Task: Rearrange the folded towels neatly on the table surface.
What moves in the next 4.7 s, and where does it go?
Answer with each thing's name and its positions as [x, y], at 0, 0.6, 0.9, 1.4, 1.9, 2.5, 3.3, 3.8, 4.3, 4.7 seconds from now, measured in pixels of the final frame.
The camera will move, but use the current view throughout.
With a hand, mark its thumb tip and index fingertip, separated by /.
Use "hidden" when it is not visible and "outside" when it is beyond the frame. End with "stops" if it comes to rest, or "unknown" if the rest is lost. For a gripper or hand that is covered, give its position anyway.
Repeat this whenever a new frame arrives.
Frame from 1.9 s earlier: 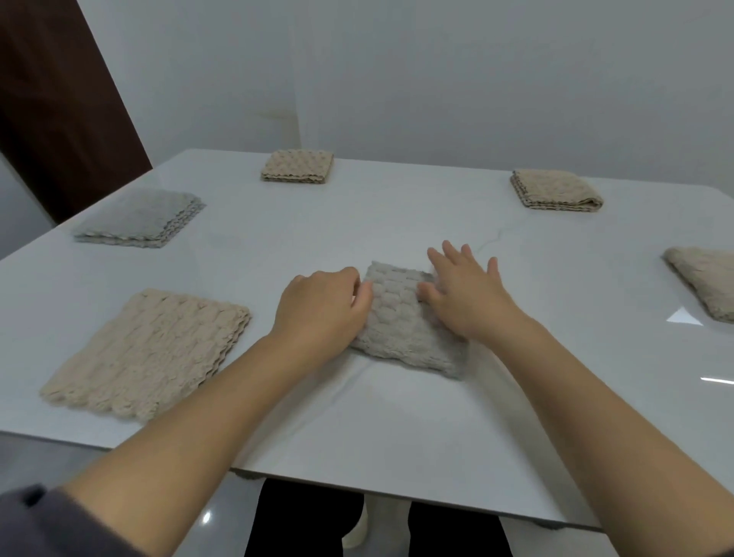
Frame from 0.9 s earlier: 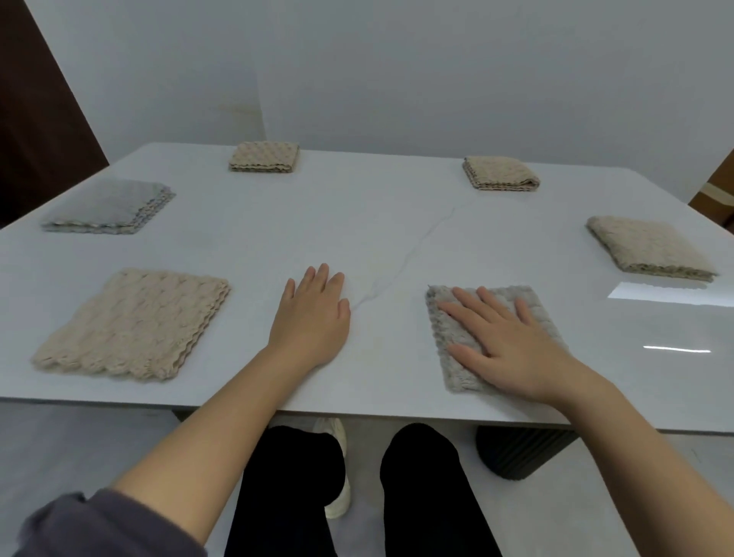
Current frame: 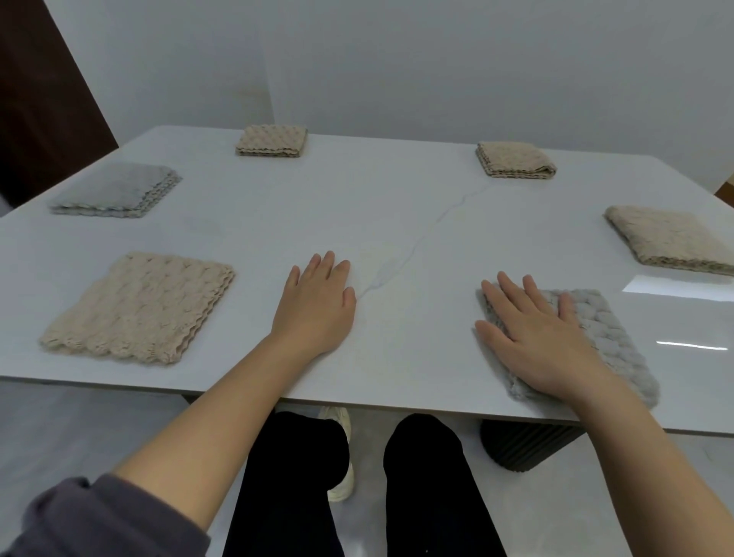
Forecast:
left hand: [345, 283]/[343, 256] [345, 283]/[345, 259] [281, 249]/[289, 229] [229, 246]/[245, 235] [223, 250]/[240, 244] [134, 290]/[157, 255] [143, 298]/[164, 268] [103, 352]/[152, 333] [127, 336]/[175, 329] [127, 287]/[152, 249]
right hand: [483, 317]/[486, 274] [428, 305]/[430, 263] [313, 270]/[319, 238] [253, 236]/[268, 218] [259, 240]/[273, 225] [180, 283]/[209, 256] [166, 294]/[195, 272] [173, 261]/[165, 244] [151, 275]/[141, 267] [169, 285]/[198, 260]

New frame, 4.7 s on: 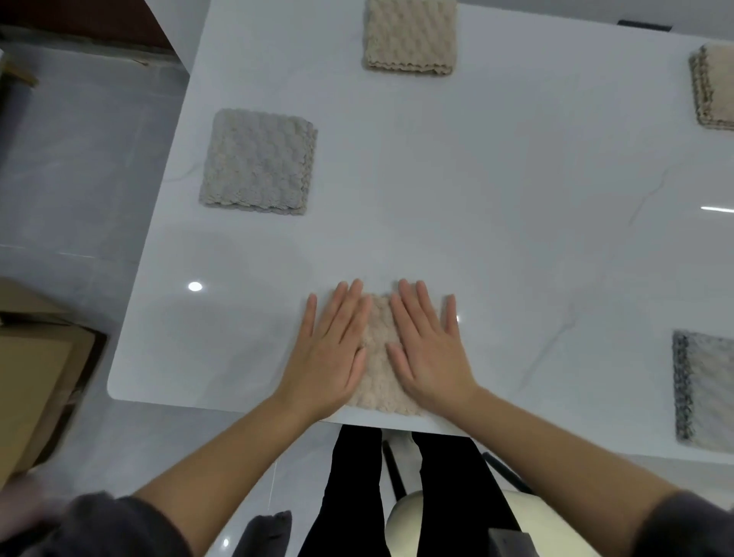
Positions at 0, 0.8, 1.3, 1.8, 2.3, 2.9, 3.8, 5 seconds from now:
left hand: [360, 344]/[362, 294] [531, 333]/[511, 288] [584, 308]/[565, 272] [694, 334]/[682, 297] [724, 389]/[708, 345] [718, 383]/[703, 341] outside outside
right hand: [391, 337]/[396, 293] [561, 310]/[541, 273] [605, 292]/[588, 262] outside/[704, 276] outside [732, 397]/[727, 350] outside/[711, 320] outside

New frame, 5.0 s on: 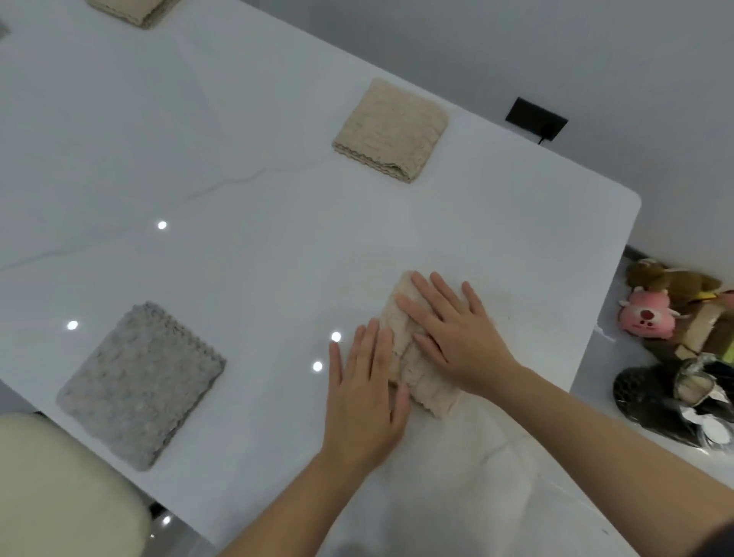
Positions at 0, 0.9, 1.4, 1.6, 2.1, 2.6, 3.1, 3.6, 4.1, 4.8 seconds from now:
left hand: [399, 383]/[382, 329] [476, 367]/[459, 325] [501, 364]/[457, 327] [498, 360]/[455, 325] [485, 331]/[484, 287] [490, 334]/[502, 292] [513, 370]/[468, 327] [507, 356]/[461, 318] [510, 337]/[459, 312] [517, 185]/[490, 163]
right hand: [417, 331]/[402, 295] [500, 312]/[476, 290] [504, 330]/[475, 294] [505, 328]/[478, 292] [537, 347]/[535, 306] [521, 357]/[535, 312] [511, 332]/[488, 295] [512, 331]/[481, 297] [522, 316]/[482, 293] [534, 174]/[502, 161]

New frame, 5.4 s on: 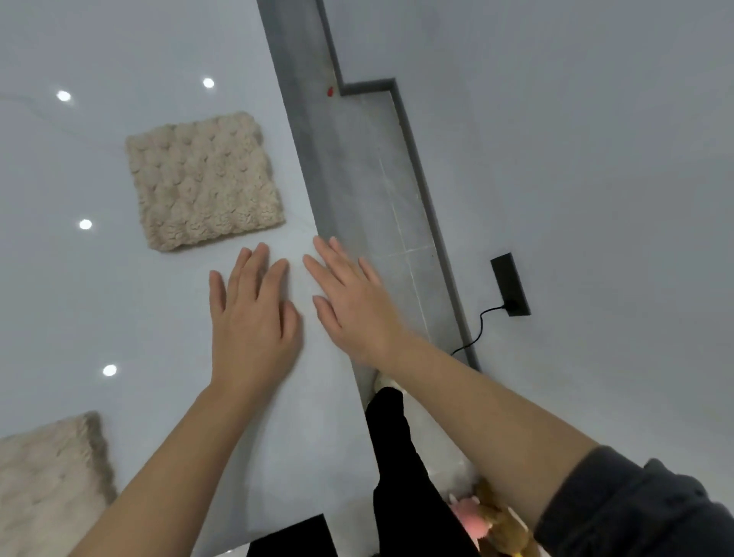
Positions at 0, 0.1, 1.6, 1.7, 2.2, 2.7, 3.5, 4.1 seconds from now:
left hand: [277, 303]/[277, 266] [283, 298]/[279, 260] [220, 204]/[155, 206] [224, 193]/[159, 198] [214, 195]/[156, 202] [196, 166]/[172, 127] [226, 182]/[170, 164] [224, 196]/[163, 185]
right hand: [319, 293]/[311, 256] [332, 284]/[319, 249] [220, 142]/[171, 132] [217, 151]/[165, 145] [208, 152]/[155, 148] [262, 168]/[242, 119] [230, 161]/[190, 132] [231, 175]/[185, 161]

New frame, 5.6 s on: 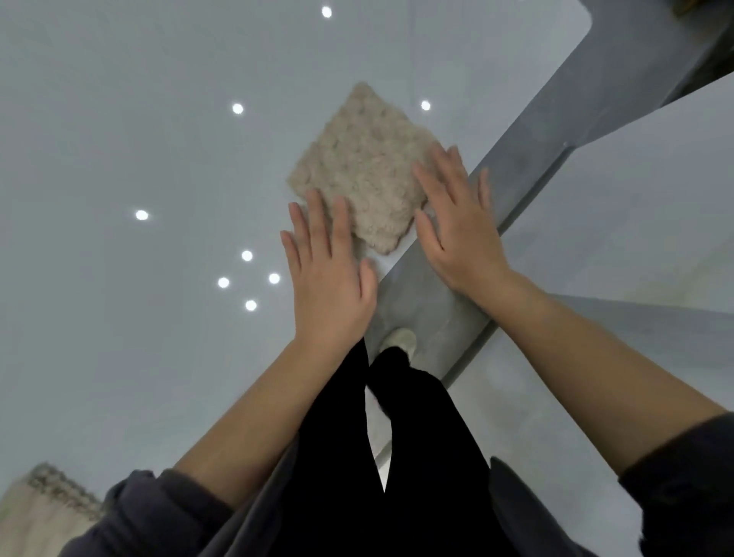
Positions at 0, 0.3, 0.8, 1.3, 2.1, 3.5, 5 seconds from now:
left hand: [357, 259]/[333, 196] [367, 221]/[329, 176] [339, 229]/[291, 194] [324, 231]/[276, 197] [326, 170]/[335, 117] [329, 216]/[297, 160] [462, 7]/[413, 16]
right hand: [421, 208]/[417, 164] [393, 149]/[373, 102] [358, 181]/[334, 134] [340, 200]/[316, 153] [373, 229]/[380, 174] [359, 196]/[332, 154] outside

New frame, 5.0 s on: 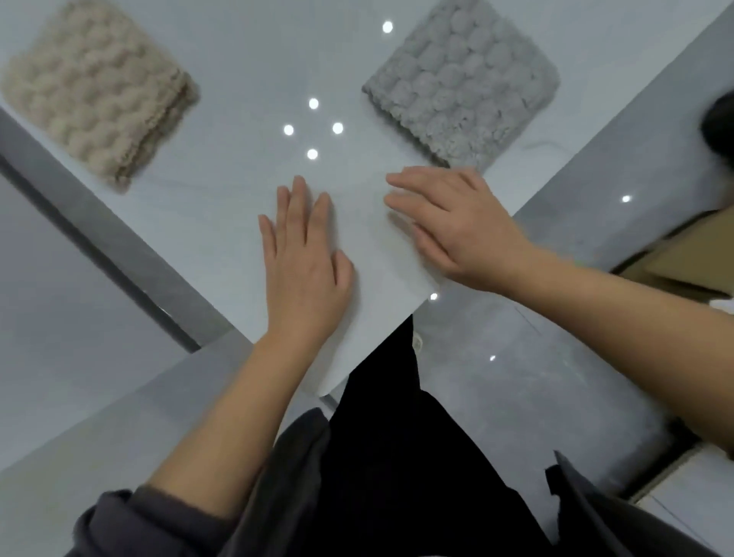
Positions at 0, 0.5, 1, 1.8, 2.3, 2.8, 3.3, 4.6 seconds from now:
left hand: [326, 252]/[318, 196] [407, 192]/[377, 137] [465, 134]/[414, 92] [444, 111]/[393, 72] [461, 59]/[469, 7] [479, 127]/[425, 87] [472, 131]/[420, 91] outside
right hand: [412, 215]/[393, 196] [474, 107]/[446, 74] [491, 92]/[453, 48] [506, 79]/[467, 36] [511, 164]/[472, 186] [495, 100]/[456, 57] [492, 102]/[454, 61] outside

